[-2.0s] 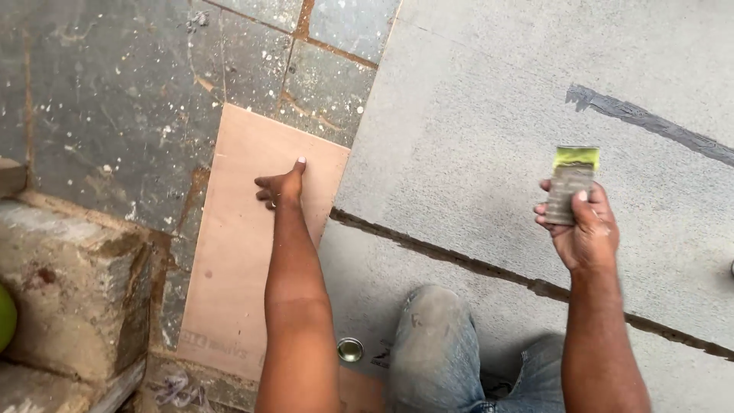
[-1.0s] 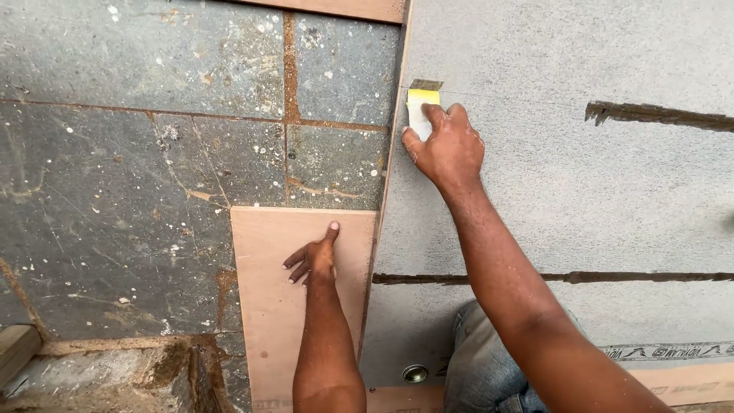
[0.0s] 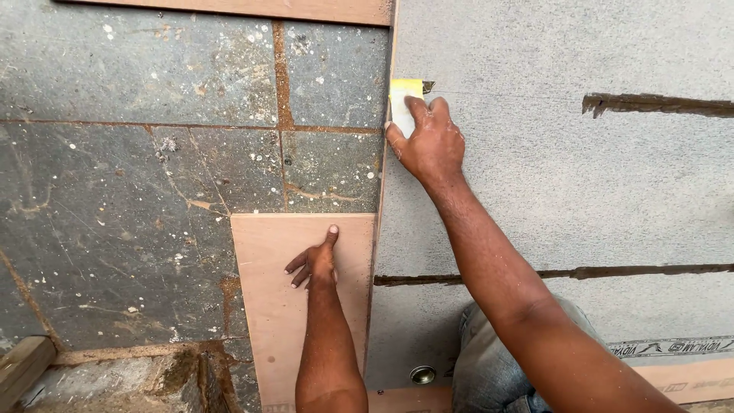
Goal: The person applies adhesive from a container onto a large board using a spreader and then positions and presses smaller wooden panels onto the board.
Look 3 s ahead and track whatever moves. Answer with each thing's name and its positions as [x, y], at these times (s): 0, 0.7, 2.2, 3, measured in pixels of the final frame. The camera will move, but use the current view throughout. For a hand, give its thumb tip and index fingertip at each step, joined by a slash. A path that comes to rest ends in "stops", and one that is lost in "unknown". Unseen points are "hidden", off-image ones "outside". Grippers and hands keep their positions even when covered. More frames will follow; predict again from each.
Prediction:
small flat spreader with yellow tip: [405, 104] [425, 124] [478, 120] [401, 124]
right hand: [392, 131]/[416, 103] [414, 143]/[436, 120] [467, 140]/[488, 118] [393, 143]/[415, 118]

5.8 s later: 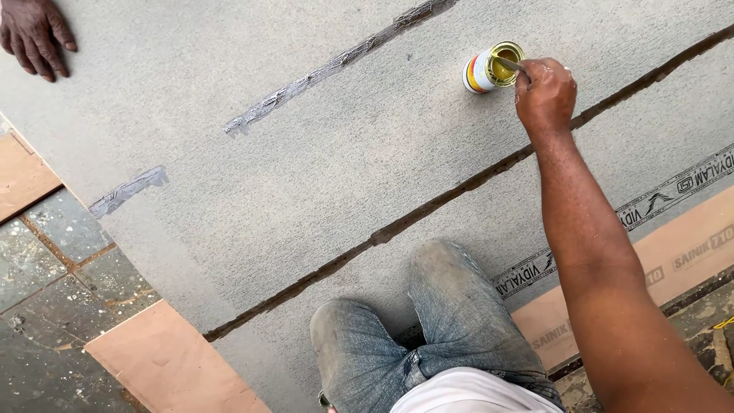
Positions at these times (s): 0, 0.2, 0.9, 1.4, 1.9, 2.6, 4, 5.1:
small flat spreader with yellow tip: [510, 65] [505, 67] [353, 154] [168, 183] [157, 189] [187, 168] [240, 148] [191, 171]
right hand: [520, 73]/[522, 65] [515, 78]/[516, 70] [349, 171]/[351, 148] [173, 203]/[171, 175] [156, 207]/[161, 179] [187, 192]/[194, 165] [240, 163]/[245, 137] [186, 194]/[196, 168]

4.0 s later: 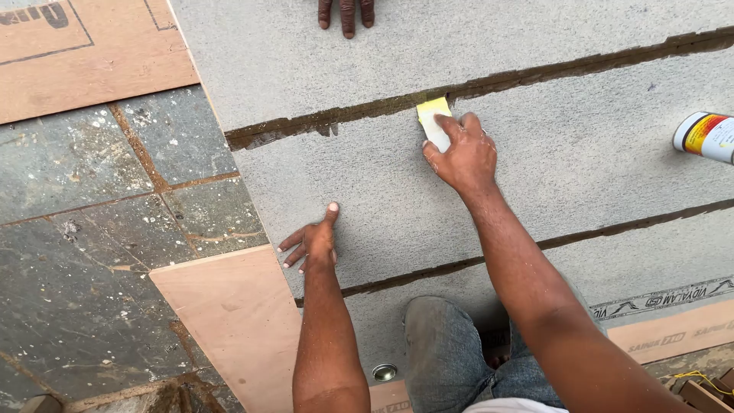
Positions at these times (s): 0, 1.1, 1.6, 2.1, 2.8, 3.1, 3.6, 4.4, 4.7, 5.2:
small flat spreader with yellow tip: [436, 123] [374, 133] [333, 141] [400, 131] [467, 116] [391, 134] [289, 162] [418, 125] [575, 196] outside
left hand: [333, 200]/[282, 248] [335, 203]/[280, 251] [334, 202]/[280, 250] [335, 203]/[279, 251] [333, 200]/[280, 251] [332, 205]/[278, 253] [332, 204]/[280, 254] [336, 203]/[280, 252] [320, 209]/[273, 251] [419, 296]/[387, 285]
right hand: [430, 141]/[446, 112] [361, 158]/[379, 130] [322, 165]/[339, 136] [392, 154]/[407, 127] [458, 135]/[478, 107] [381, 154]/[400, 127] [280, 183]/[297, 152] [403, 159]/[421, 131] [587, 211]/[577, 194] outside

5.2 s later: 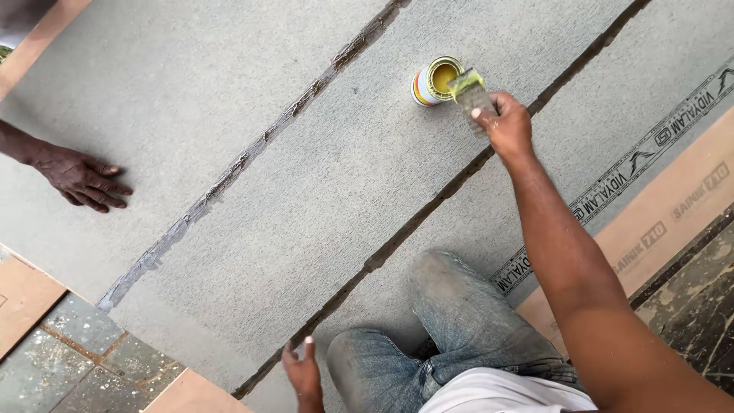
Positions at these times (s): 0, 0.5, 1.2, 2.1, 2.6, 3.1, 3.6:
small flat spreader with yellow tip: [473, 99] [441, 72] [313, 60] [203, 23] [203, 23] hidden hidden
white, yellow and red adhesive can: [437, 81] [431, 82] [316, 66] [206, 46] [206, 46] [206, 46] hidden
left hand: [308, 340]/[288, 343] [314, 341]/[289, 345] [284, 245]/[249, 293] [279, 243]/[244, 292] [298, 358]/[279, 359] outside outside/[381, 410]
right hand: [473, 115]/[478, 108] [435, 99]/[459, 46] [316, 87]/[273, 26] [72, 173]/[36, 177] [635, 350]/[649, 345] [563, 293]/[561, 280] [564, 231]/[567, 234]

